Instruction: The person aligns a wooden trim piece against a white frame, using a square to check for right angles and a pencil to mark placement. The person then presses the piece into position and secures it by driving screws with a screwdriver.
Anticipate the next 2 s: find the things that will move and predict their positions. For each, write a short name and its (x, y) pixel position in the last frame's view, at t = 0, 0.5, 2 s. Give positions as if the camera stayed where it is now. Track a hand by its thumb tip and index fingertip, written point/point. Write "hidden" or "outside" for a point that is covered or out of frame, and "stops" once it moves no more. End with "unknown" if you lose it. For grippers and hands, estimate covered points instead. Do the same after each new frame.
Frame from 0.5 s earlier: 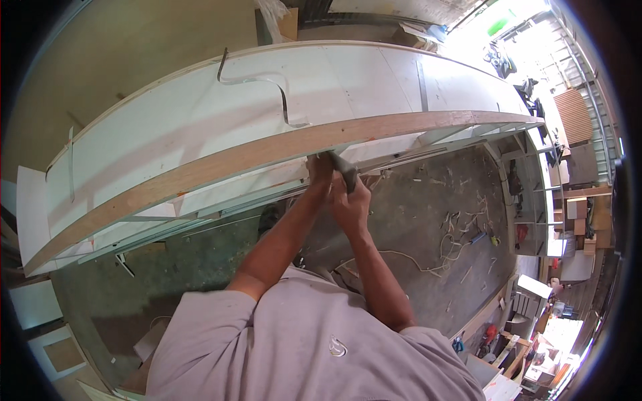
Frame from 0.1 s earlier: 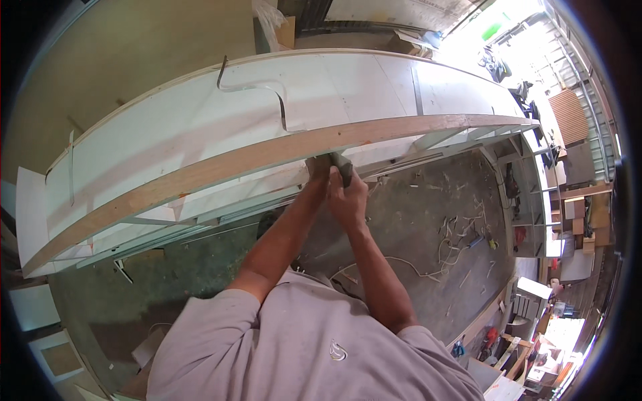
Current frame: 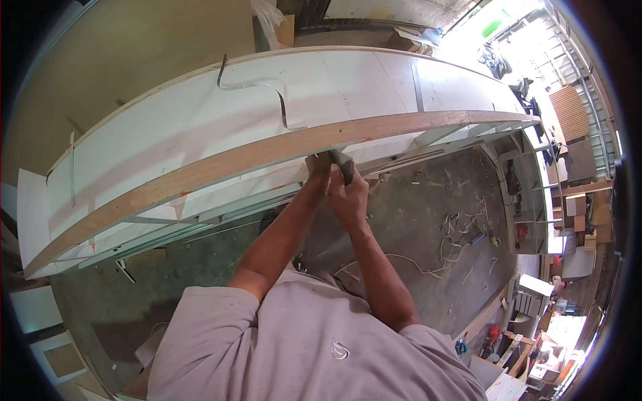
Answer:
hand saw with red and black handle: (341, 161) (361, 212) (306, 261)
left hand: (317, 141)/(321, 149) (325, 162)/(305, 145) (225, 223)/(220, 205)
right hand: (335, 169)/(334, 166) (366, 226)/(366, 233) (335, 281)/(324, 281)

